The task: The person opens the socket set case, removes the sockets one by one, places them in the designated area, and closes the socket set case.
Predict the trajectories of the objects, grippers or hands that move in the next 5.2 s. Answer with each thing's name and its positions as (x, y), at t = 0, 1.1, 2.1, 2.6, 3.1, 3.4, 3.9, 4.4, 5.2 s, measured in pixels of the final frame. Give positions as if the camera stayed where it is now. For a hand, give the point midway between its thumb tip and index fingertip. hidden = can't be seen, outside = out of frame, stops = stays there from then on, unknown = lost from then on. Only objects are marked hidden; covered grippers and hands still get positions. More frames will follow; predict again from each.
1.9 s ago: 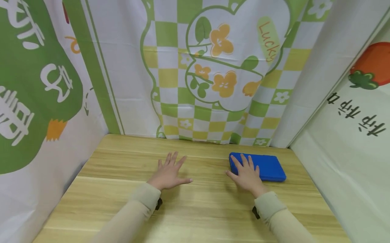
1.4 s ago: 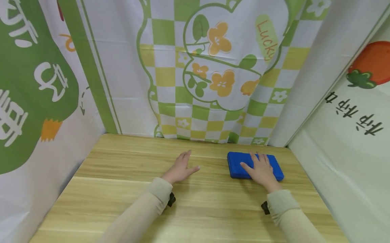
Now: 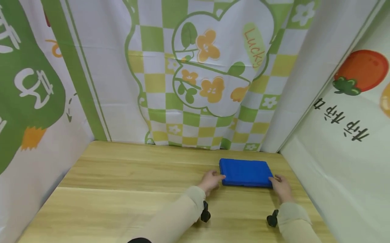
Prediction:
blue plastic socket set case: (246, 173) (221, 176) (187, 178) (179, 179) stops
left hand: (224, 172) (201, 175) (164, 180) (156, 181) (161, 170) (170, 178) (169, 178) unknown
right hand: (275, 173) (247, 180) (214, 183) (208, 183) (211, 184) (202, 196) (193, 196) (188, 194) (186, 190)

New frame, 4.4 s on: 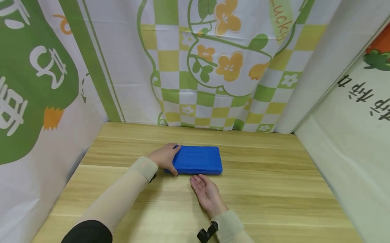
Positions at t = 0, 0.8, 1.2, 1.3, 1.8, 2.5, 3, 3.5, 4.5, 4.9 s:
right hand: (203, 175) (200, 171) (200, 171) (199, 171) (206, 174) (222, 167) (219, 166) stops

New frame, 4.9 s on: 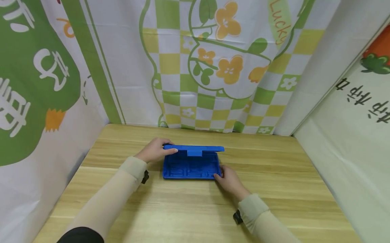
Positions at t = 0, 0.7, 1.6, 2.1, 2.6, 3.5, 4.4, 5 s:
blue plastic socket set case: (193, 162) (190, 160) (184, 167) stops
left hand: (180, 148) (176, 134) (167, 140) (170, 147) (171, 159) (165, 179) stops
right hand: (219, 170) (215, 175) (213, 181) (212, 182) (212, 182) (212, 183) (214, 181) (189, 153)

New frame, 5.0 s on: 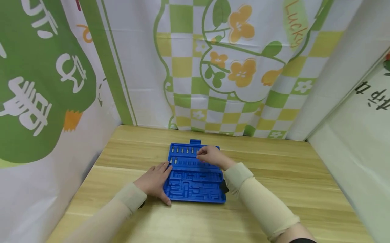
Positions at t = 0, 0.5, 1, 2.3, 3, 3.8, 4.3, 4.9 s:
small silver bit socket: (175, 161) (175, 161) (175, 161) (176, 159) (187, 153) (227, 154) (228, 158) (227, 159)
right hand: (200, 155) (186, 154) (180, 159) (177, 157) (191, 149) (229, 150) (230, 155) (230, 157)

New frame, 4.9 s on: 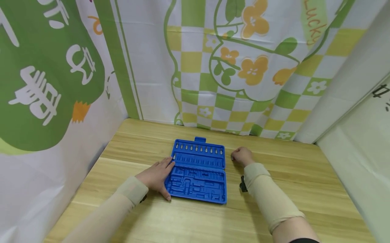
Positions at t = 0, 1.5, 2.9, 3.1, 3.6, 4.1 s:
small silver bit socket: (174, 157) (174, 157) (174, 157) (175, 156) (189, 151) (216, 148)
right hand: (235, 156) (186, 150) (176, 154) (177, 152) (192, 147) (219, 143)

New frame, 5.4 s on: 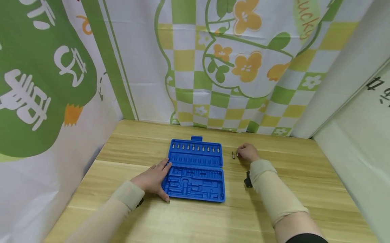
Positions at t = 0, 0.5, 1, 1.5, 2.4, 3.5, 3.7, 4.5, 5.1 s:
right hand: (240, 152) (239, 154) (240, 154) (240, 154) (239, 155) (220, 145) (220, 147) (219, 144) (220, 143)

